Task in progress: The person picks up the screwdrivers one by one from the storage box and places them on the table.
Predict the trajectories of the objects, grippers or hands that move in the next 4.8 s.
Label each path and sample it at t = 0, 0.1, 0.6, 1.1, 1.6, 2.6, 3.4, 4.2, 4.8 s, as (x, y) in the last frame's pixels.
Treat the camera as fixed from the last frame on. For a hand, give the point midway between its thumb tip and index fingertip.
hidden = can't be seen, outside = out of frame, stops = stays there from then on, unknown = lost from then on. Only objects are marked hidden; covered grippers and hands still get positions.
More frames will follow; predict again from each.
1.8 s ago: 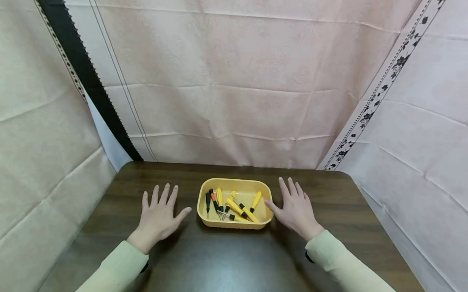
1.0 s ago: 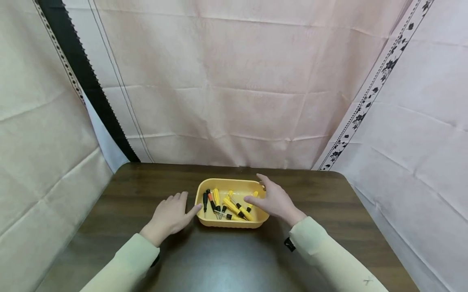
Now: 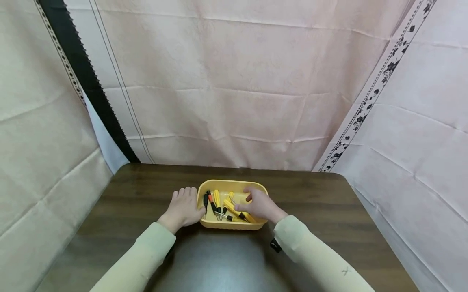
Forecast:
yellow and black screwdriver: (248, 215) (248, 215) (244, 212) (244, 211) (244, 212) (245, 198) (248, 195) (267, 187) (285, 201)
right hand: (237, 199) (238, 202) (241, 210) (241, 210) (242, 212) (243, 200) (246, 193) (265, 185) (282, 199)

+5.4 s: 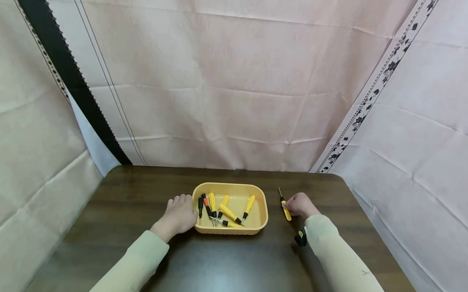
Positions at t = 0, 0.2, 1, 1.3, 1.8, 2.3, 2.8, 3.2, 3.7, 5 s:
yellow and black screwdriver: (232, 215) (232, 215) (232, 215) (232, 215) (232, 215) (232, 215) (232, 215) (232, 215) (231, 214) (249, 192)
right hand: (283, 207) (284, 207) (285, 207) (286, 204) (270, 192) (238, 200) (227, 208) (224, 212) (224, 213) (245, 182)

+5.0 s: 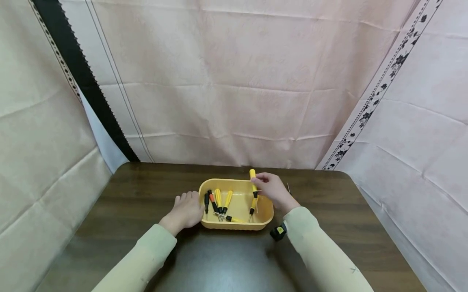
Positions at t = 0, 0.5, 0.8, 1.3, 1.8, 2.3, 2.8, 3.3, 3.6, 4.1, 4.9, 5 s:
yellow and black screwdriver: (254, 188) (278, 187) (288, 190) (299, 197) stops
right hand: (250, 178) (274, 178) (286, 182) (297, 190) (298, 192) (295, 193) stops

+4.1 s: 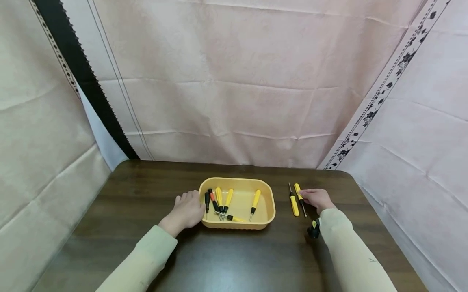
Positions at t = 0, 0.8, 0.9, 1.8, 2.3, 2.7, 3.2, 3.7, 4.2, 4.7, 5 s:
yellow and black screwdriver: (254, 204) (254, 204) (254, 204) (254, 204) (254, 204) (254, 204) (254, 204) (248, 203) (246, 204) (246, 204) (246, 199)
right hand: (298, 193) (298, 195) (297, 196) (298, 183) (271, 177) (253, 188) (248, 194) (248, 200) (245, 201) (246, 201) (244, 196)

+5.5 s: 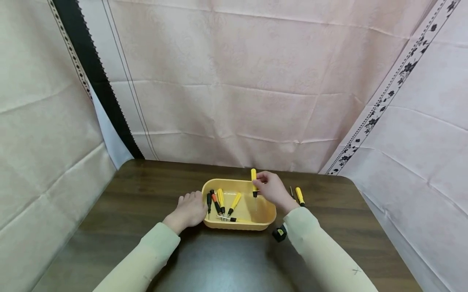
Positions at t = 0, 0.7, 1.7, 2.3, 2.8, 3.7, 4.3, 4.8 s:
yellow and black screwdriver: (254, 187) (287, 185) (310, 202) stops
right hand: (252, 179) (286, 176) (307, 197) (306, 198) (306, 198) (307, 197) (307, 199) (308, 190)

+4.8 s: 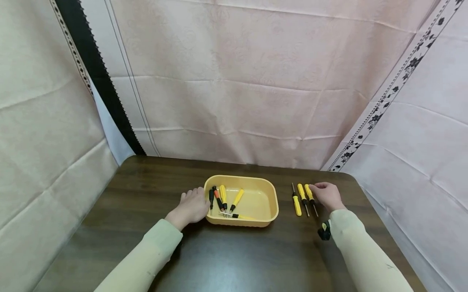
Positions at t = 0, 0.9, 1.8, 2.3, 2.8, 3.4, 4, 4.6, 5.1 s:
yellow and black screwdriver: (240, 217) (240, 217) (240, 217) (239, 216) (239, 214) (245, 204) (249, 196) (258, 188) (289, 182)
right hand: (310, 186) (262, 181) (239, 209) (237, 215) (237, 215) (241, 203) (245, 192) (255, 183) (287, 177)

